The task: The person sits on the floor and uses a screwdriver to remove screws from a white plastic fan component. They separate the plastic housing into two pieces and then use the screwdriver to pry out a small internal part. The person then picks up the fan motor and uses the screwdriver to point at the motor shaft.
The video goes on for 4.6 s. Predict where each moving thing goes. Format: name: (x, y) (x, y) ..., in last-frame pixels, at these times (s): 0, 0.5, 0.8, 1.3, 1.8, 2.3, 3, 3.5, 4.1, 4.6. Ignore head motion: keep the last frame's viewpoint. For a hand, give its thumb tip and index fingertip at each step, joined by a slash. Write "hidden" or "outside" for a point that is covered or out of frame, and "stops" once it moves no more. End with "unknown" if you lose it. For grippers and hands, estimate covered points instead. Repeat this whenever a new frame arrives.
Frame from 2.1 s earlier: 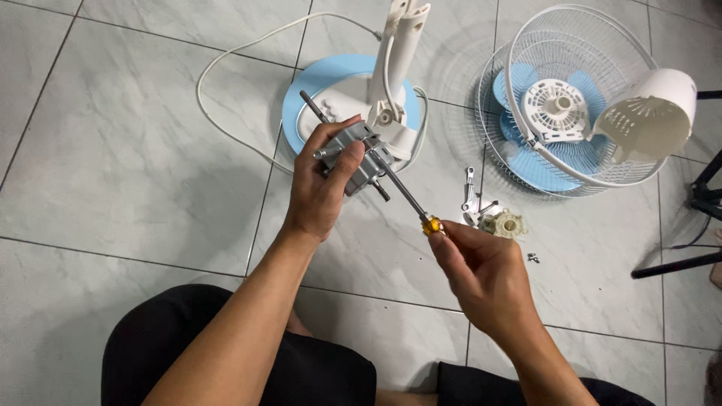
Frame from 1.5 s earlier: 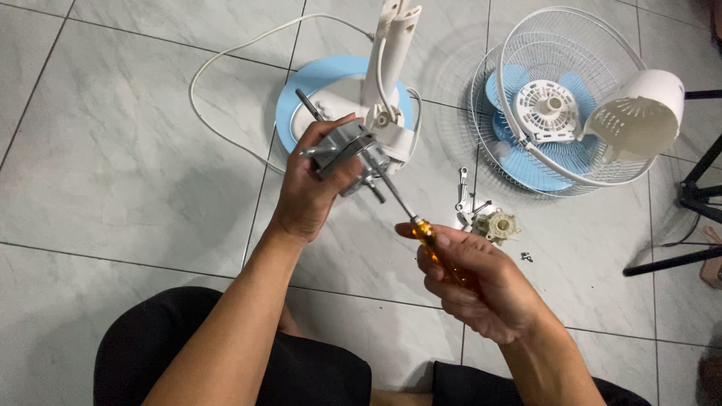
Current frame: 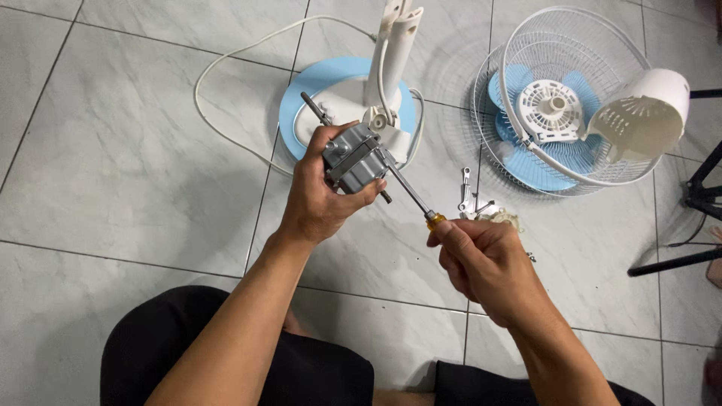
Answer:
gray metal fan motor: (354, 159) (357, 158) (359, 160) (345, 154) (381, 178) (416, 184) (397, 212) stops
screwdriver with amber handle: (432, 217) (434, 213) (433, 221) (438, 225) (431, 233) (438, 227) (442, 227) (447, 211) (413, 192) (417, 188)
left hand: (384, 183)/(360, 130) (382, 183)/(358, 131) (386, 185)/(362, 129) (373, 174)/(344, 127) (385, 198)/(359, 163) (404, 211)/(379, 182) (383, 212)/(362, 191) (427, 242)/(443, 205) (401, 215)/(415, 191) (399, 209)/(410, 185)
right hand: (444, 222)/(429, 248) (442, 219)/(428, 236) (452, 220)/(429, 250) (456, 224)/(429, 248) (435, 247)/(424, 234) (435, 239)/(432, 225) (441, 240)/(444, 218) (452, 203)/(445, 205) (501, 171)/(491, 162) (487, 198)/(477, 190)

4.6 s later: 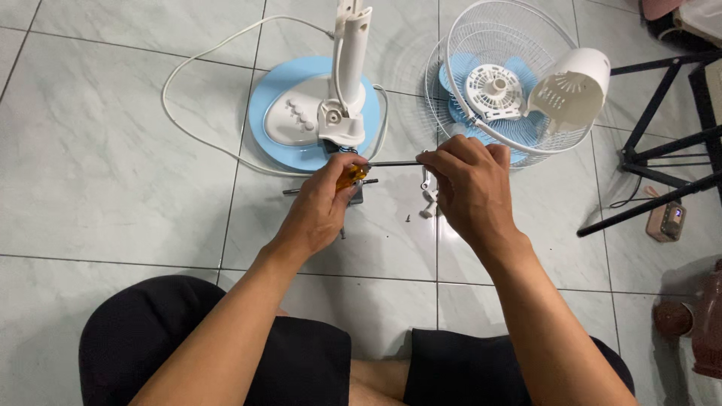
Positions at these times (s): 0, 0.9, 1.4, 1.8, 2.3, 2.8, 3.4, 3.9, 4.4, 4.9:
gray metal fan motor: (351, 194) (351, 194) (351, 194) (351, 194) (351, 194) (344, 183) (331, 142) (331, 135) stops
screwdriver with amber handle: (370, 166) (380, 183) (376, 179) (387, 171) hidden hidden (387, 167) (388, 169) (401, 167) (399, 167)
left hand: (357, 187)/(364, 164) (364, 200)/(377, 177) (360, 194)/(368, 172) (370, 196)/(358, 169) (320, 208)/(319, 199) (317, 199)/(331, 200) (295, 148)/(334, 140) (308, 128)/(341, 136) (311, 129)/(337, 134) (334, 134)/(337, 132)
right hand: (432, 170)/(421, 163) (428, 178)/(414, 176) (422, 169)/(420, 163) (439, 149)/(443, 123) (370, 205)/(382, 163) (358, 211)/(361, 160) (359, 140)/(352, 168) (366, 131)/(354, 165) (376, 135)/(373, 171) (388, 128)/(375, 172)

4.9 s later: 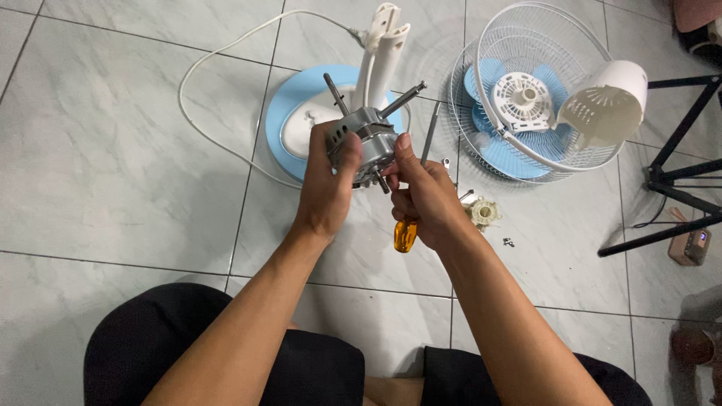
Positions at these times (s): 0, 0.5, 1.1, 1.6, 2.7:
gray metal fan motor: (363, 144) (323, 139) (321, 143) stops
screwdriver with amber handle: (420, 177) (435, 187) (381, 223) (374, 213) (389, 206)
left hand: (356, 142)/(355, 136) (280, 116)/(333, 109) (288, 113)/(318, 105) (291, 111)/(323, 106) (306, 117)/(323, 124)
right hand: (410, 135)/(392, 180) (422, 196)/(420, 168) (398, 249)/(379, 210) (400, 225)/(370, 214) (411, 228)/(399, 203)

